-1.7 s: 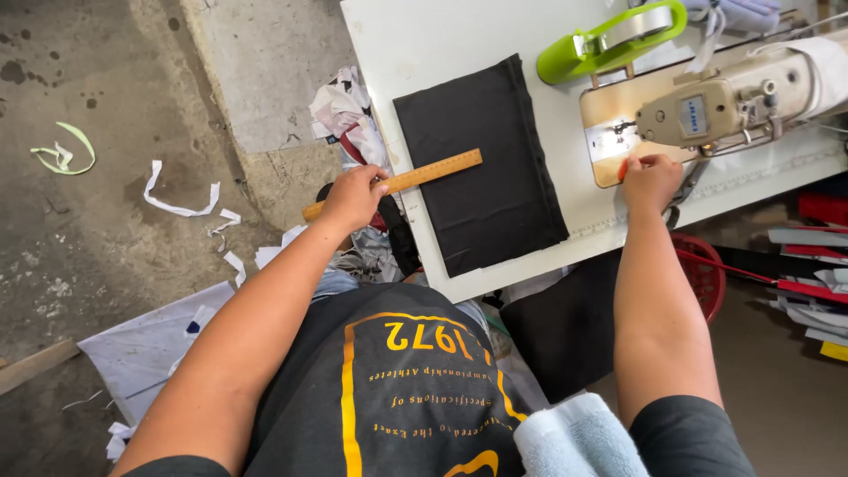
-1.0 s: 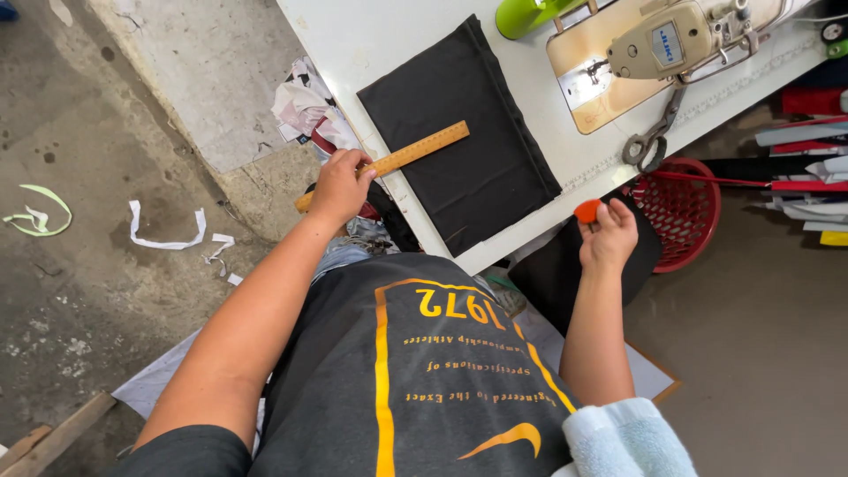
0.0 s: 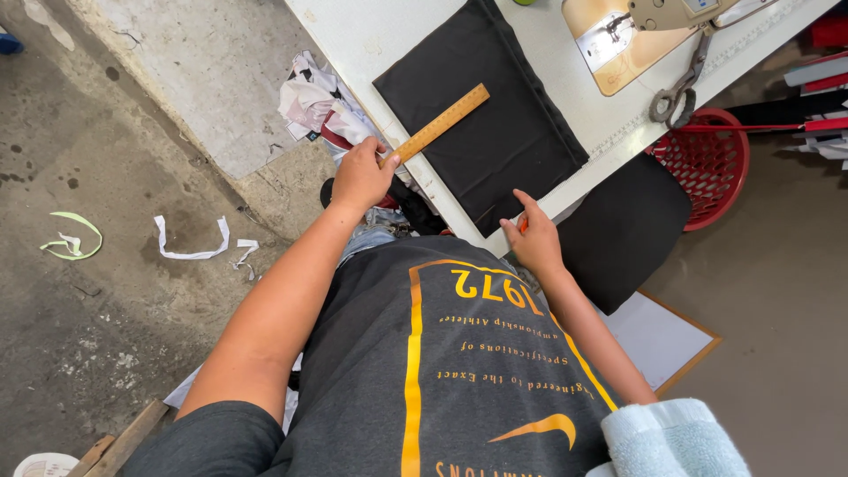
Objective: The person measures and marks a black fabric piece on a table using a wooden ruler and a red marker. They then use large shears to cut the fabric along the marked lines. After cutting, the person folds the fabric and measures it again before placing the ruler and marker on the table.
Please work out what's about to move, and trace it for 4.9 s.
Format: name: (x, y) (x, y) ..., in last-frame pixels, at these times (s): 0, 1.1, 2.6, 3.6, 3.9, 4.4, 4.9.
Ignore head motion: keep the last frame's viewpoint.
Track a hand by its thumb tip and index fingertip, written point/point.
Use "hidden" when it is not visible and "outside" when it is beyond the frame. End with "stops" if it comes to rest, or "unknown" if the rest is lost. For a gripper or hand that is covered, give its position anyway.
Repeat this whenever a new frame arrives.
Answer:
red tailor's chalk marker: (522, 223) (528, 219) (534, 217) (500, 89) (499, 85) (499, 86) (551, 170)
right hand: (503, 224)/(515, 193) (508, 220)/(517, 193) (511, 217)/(519, 194) (499, 94)/(502, 69) (500, 89)/(498, 79) (499, 89)/(498, 79) (552, 173)/(560, 164)

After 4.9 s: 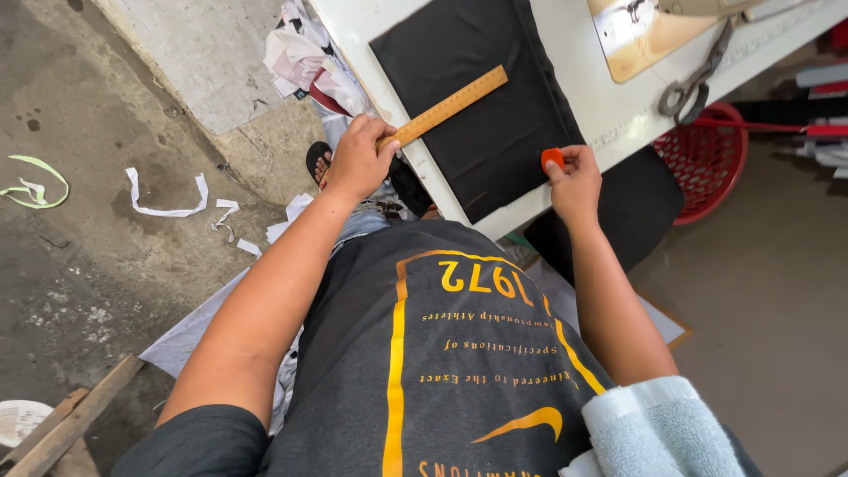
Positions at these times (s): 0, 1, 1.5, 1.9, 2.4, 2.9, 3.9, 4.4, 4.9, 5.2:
wooden ruler: (424, 122) (432, 171) (400, 115) (382, 80) (434, 84) (506, 118) (514, 122) (511, 119) (511, 115) (503, 95)
red tailor's chalk marker: (551, 159) (557, 161) (558, 161) (562, 172) (557, 198) (563, 208) (542, 105) (508, 61) (572, 209) (550, 175)
left hand: (398, 144)/(393, 133) (411, 191)/(406, 181) (387, 149)/(383, 131) (399, 119)/(394, 112) (450, 120)/(445, 113) (520, 151)/(516, 147) (536, 155)/(504, 93) (533, 152)/(503, 90) (533, 153)/(503, 89) (526, 130)/(493, 66)
right hand: (552, 163)/(561, 154) (554, 161)/(564, 153) (555, 161)/(565, 153) (558, 172)/(571, 167) (557, 197)/(570, 175) (541, 209)/(544, 212) (551, 117)/(534, 85) (514, 68)/(510, 53) (578, 213)/(591, 217) (556, 181)/(560, 177)

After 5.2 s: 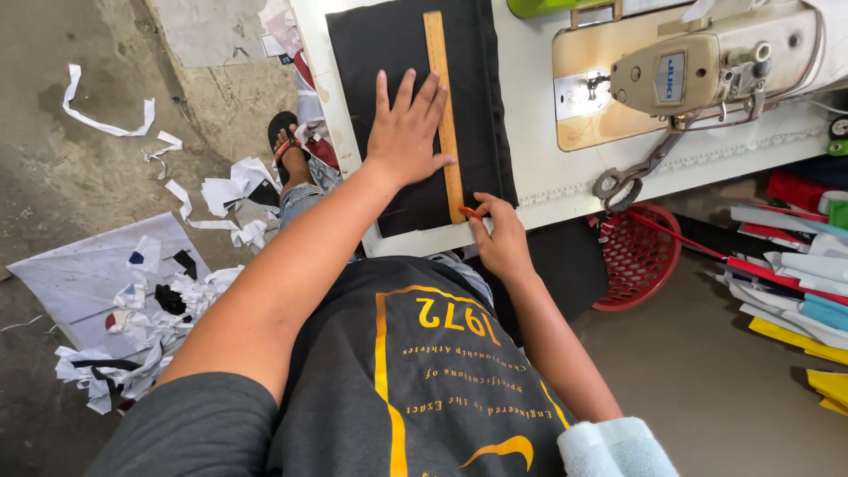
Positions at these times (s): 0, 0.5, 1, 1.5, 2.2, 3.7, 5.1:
wooden ruler: (445, 117) (439, 81) (442, 86) (446, 85) (425, 107) (442, 115) (442, 112)
red tailor's chalk marker: (469, 212) (474, 129) (453, 77) (463, 38) hidden hidden (465, 141)
left hand: (459, 159)/(444, 85) (455, 128)/(436, 49) (450, 126)/(438, 44) (450, 126)/(435, 50) (436, 135)/(416, 87) (455, 140)/(441, 80) (453, 162)/(441, 84)
right hand: (474, 220)/(479, 218) (476, 139)/(483, 140) (457, 89)/(463, 88) (473, 28)/(471, 11) (444, 173)/(455, 166) (447, 204)/(464, 195) (469, 149)/(469, 148)

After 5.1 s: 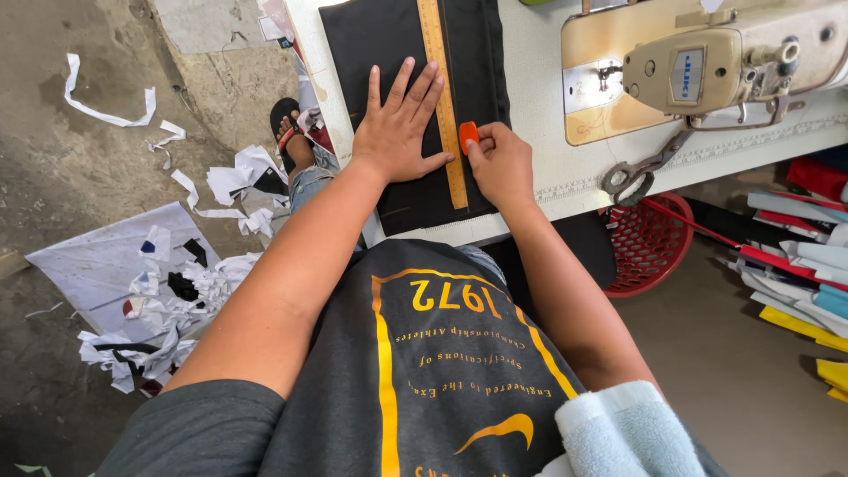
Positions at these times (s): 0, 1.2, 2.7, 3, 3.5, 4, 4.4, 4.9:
wooden ruler: (444, 103) (409, 61) (526, 246) stops
red tailor's chalk marker: (468, 135) (555, 96) (558, 102) (558, 102) (558, 102) hidden hidden hidden
large metal shears: (655, 160) (655, 160) (655, 159) (659, 157) (540, 275) (389, 293) (387, 286) (390, 266)
left hand: (455, 157)/(442, 74) (448, 153)/(439, 69) (456, 155)/(441, 79) (452, 149)/(441, 81) (437, 128)/(432, 72) (376, 214)/(373, 218) (392, 219)/(387, 226) (391, 225)/(385, 229)
right hand: (472, 142)/(472, 142) (554, 104)/(577, 102) (620, 199)/(639, 194) (615, 174)/(637, 181) (506, 286)/(524, 300) (363, 325)/(370, 332) (360, 316)/(365, 324) (360, 288)/(367, 291)

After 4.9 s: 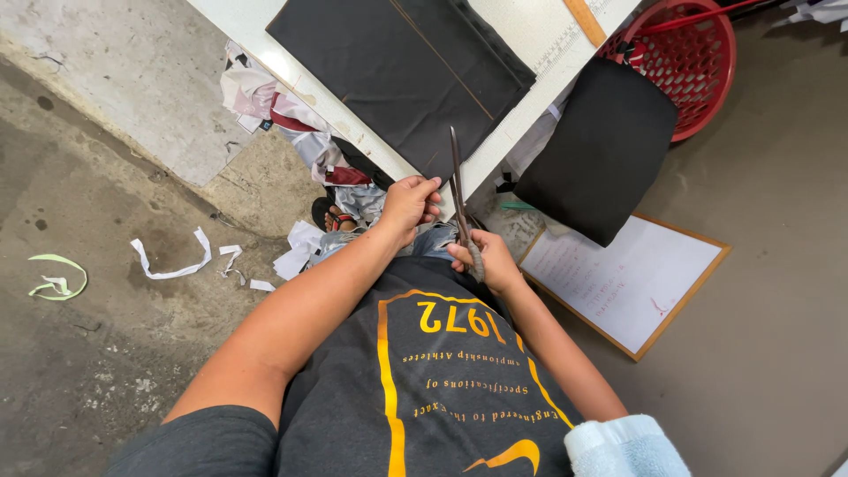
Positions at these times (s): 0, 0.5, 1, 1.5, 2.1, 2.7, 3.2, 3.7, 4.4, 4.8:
large metal shears: (461, 212) (458, 200) (451, 201) (441, 208) (443, 205) (447, 201) (457, 181) (463, 163) (461, 138) (459, 120)
right hand: (448, 247)/(455, 249) (446, 232)/(452, 237) (437, 238)/(445, 242) (427, 247)/(432, 254) (422, 236)/(427, 249) (428, 240)/(438, 245) (442, 225)/(452, 226) (455, 212)/(464, 212) (464, 200)/(473, 195) (456, 175)/(469, 177)

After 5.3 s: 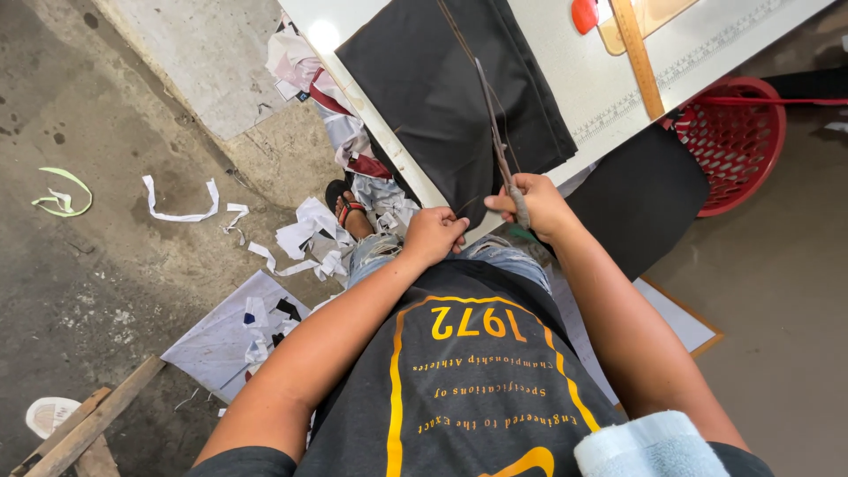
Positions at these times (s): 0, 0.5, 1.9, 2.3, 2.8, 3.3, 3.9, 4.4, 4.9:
large metal shears: (501, 152) (502, 149) (489, 86) (489, 71) (481, 52) (469, 33) (530, 38) (577, 183) (583, 346)
black fabric piece: (453, 95) (452, 96) (448, 91) (449, 90) (449, 87) (447, 86) (431, 95) (426, 62) (458, 49)
black fabric offcut strip: hidden hidden hidden hidden hidden hidden (510, 72) (555, 191) hidden
left hand: (466, 223)/(464, 229) (479, 137)/(440, 78) (480, 149)/(433, 78) (480, 149)/(434, 79) (481, 150)/(433, 80) (480, 148)/(432, 78) (481, 148)/(432, 78) (445, 124)/(428, 30) (462, 136)/(454, 58)
right hand: (486, 204)/(500, 202) (488, 204)/(510, 205) (496, 154)/(507, 149) (488, 127)/(507, 124) (485, 113)/(503, 105) (477, 94)/(498, 84) (517, 101)/(541, 88) (571, 223)/(583, 229) (558, 360)/(566, 354)

